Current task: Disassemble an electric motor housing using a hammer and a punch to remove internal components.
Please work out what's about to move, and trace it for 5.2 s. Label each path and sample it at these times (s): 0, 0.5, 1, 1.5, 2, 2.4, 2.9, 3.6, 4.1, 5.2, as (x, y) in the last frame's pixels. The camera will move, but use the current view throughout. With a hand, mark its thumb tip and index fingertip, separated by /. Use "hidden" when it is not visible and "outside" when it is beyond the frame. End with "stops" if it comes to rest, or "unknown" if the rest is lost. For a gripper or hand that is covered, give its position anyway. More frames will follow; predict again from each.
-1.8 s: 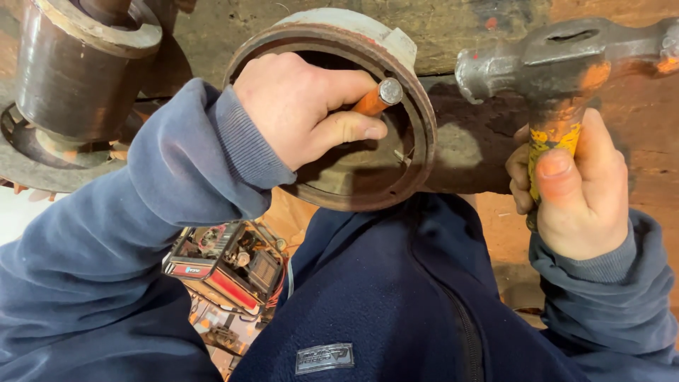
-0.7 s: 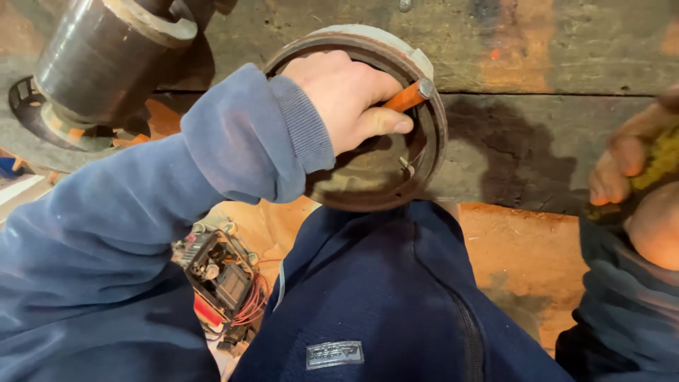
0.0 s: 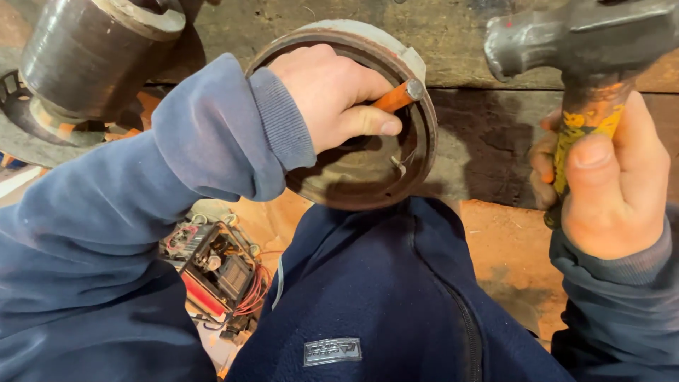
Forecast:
ball-peen hammer with yellow handle: (596, 90) (560, 101) (665, 159) (599, 96) (546, 96) (538, 90) (530, 84) (541, 82) (532, 77) (624, 76)
left hand: (393, 127)/(387, 103) (395, 125)/(386, 105) (396, 126)/(384, 105) (389, 129)/(376, 109) (390, 127)/(374, 109) (389, 126)/(382, 105) stops
right hand: (597, 144)/(576, 100) (558, 139)/(537, 123) (670, 157)/(606, 157) (608, 128)/(573, 118) (551, 129)/(532, 122) (537, 123)/(525, 120) (529, 114)/(524, 116) (539, 109)/(535, 110) (530, 110)/(528, 110) (651, 117)/(600, 111)

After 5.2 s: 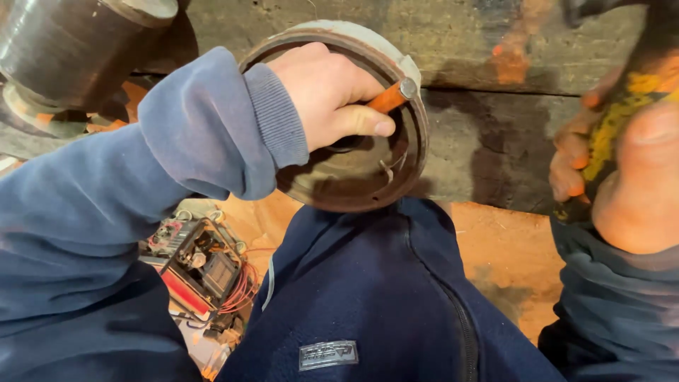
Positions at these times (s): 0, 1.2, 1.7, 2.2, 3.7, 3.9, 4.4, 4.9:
ball-peen hammer with yellow handle: (634, 90) (647, 132) (559, 118) (540, 69) stops
orange punch: (388, 100) (399, 100) hidden hidden outside stops
round grey motor end cover: (335, 120) (335, 120) (335, 120) (335, 120) (311, 178) (306, 200) (289, 316) (339, 210)
left hand: (387, 130)/(381, 108) (387, 130)/(376, 111) outside/(267, 4) unknown
right hand: (649, 130)/(596, 122) (663, 87)/(654, 59) (547, 172)/(584, 149) (576, 193)/(596, 174) (352, 252)/(390, 215) (307, 338)/(318, 342) (388, 362)/(374, 376) (387, 250)/(399, 245)

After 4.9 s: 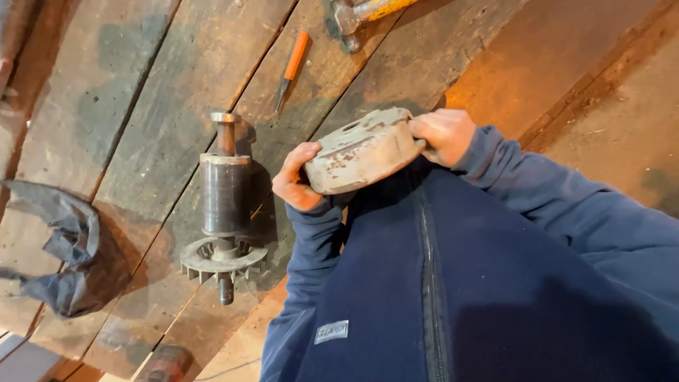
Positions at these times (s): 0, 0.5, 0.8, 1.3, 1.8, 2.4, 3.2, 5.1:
ball-peen hammer with yellow handle: (366, 13) (366, 13) (366, 13) (366, 13) (366, 13) (366, 13) (366, 13) outside
orange punch: (292, 69) (292, 69) (292, 69) (292, 69) (292, 69) (291, 60) (348, 200) (345, 140)
round grey motor end cover: (363, 151) (343, 105) (343, 75) outside outside outside hidden hidden
grey motor end cover with broken rim: hidden hidden outside outside outside outside (480, 17) (358, 137)
left hand: (302, 178)/(315, 151) (276, 115)/(285, 84) (292, 70)/(274, 43) (256, 31)/(245, 28) (346, 135)/(342, 126) (302, 67)/(281, 56) (357, 213)/(356, 198) (339, 116)/(334, 114)
right hand: (416, 148)/(411, 132) (393, 113)/(395, 95) (388, 70)/(387, 50) outside outside outside (531, 71)/(538, 47) (398, 8)/outside

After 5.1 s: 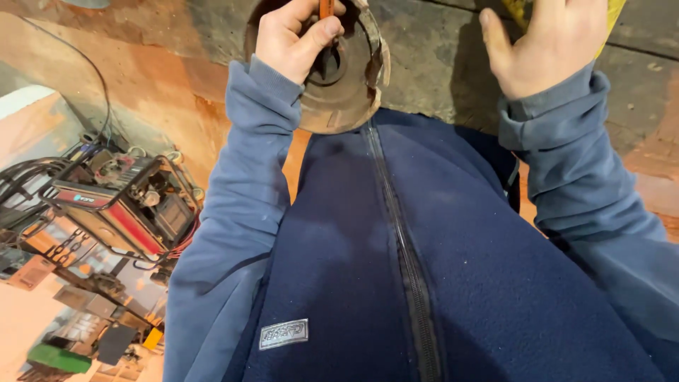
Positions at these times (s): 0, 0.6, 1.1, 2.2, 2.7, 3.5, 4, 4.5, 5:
ball-peen hammer with yellow handle: (517, 11) (528, 16) (508, 5) outside outside outside outside outside outside
orange punch: (326, 21) (323, 18) (336, 3) outside outside outside outside outside outside
left hand: (337, 20)/(339, 6) (330, 18)/(334, 10) (333, 12)/(337, 5) (333, 11)/(333, 6) (333, 12)/(339, 6) (327, 1)/(334, 3) (328, 1)/(335, 6) outside/(333, 2) outside
right hand: (501, 30)/outside (517, 36)/(542, 6) (486, 31)/(496, 10) outside outside outside outside outside outside

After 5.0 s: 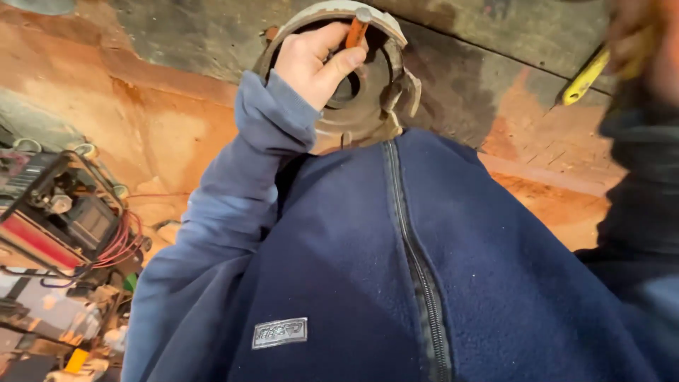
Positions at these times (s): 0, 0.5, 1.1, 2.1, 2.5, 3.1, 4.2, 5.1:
ball-peen hammer with yellow handle: (631, 48) (523, 33) (513, 36) (514, 30) (507, 29) (500, 29) (509, 27) (462, 31)
orange punch: (355, 34) (358, 45) (366, 50) (363, 50) stops
left hand: (363, 56)/(360, 49) (366, 63)/(362, 59) (373, 67)/(366, 57) (369, 69)/(360, 57) (371, 69)/(362, 57) (365, 69)/(355, 61) (370, 68)/(361, 59) (366, 75)/(359, 65)
right hand: outside/(560, 23) (507, 37)/(500, 27) (497, 39)/(495, 26) (501, 40)/(500, 17) (492, 40)/(493, 19) (487, 46)/(489, 14) (494, 44)/(498, 15) (462, 61)/(463, 51)

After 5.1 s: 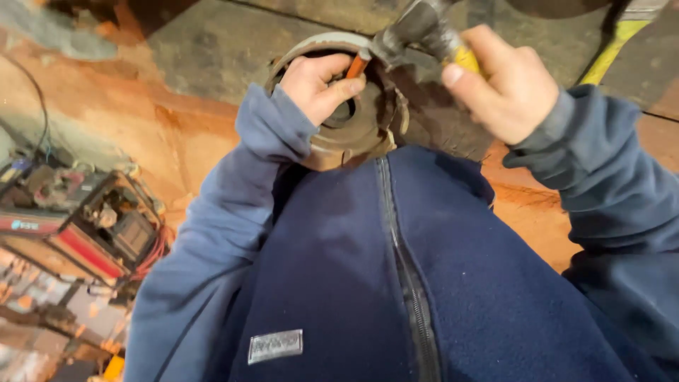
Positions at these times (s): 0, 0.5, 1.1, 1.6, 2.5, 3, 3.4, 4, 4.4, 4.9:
ball-peen hammer with yellow handle: (446, 45) (500, 53) (497, 51) (508, 50) (579, 73) (538, 104) (463, 119) (456, 69) (483, 81) (475, 72)
orange punch: (356, 68) (358, 66) (356, 68) (356, 68) (356, 66) (350, 77) (266, 79) (302, 148) (340, 71) (344, 66)
left hand: (363, 89)/(357, 81) (365, 82)/(362, 74) (364, 85)/(358, 78) (362, 84)/(358, 79) (362, 81)/(358, 79) (358, 88)/(358, 83) (265, 86)/(276, 74) (310, 137)/(301, 122) (351, 83)/(349, 68) (353, 80)/(350, 69)
right hand: (446, 72)/(449, 63) (497, 48)/(488, 49) (491, 53)/(485, 56) (503, 44)/(497, 51) (568, 35)/(544, 61) (572, 45)/(552, 65) (442, 152)/(456, 125) (432, 98)/(451, 58) (455, 108)/(471, 86) (450, 101)/(465, 78)

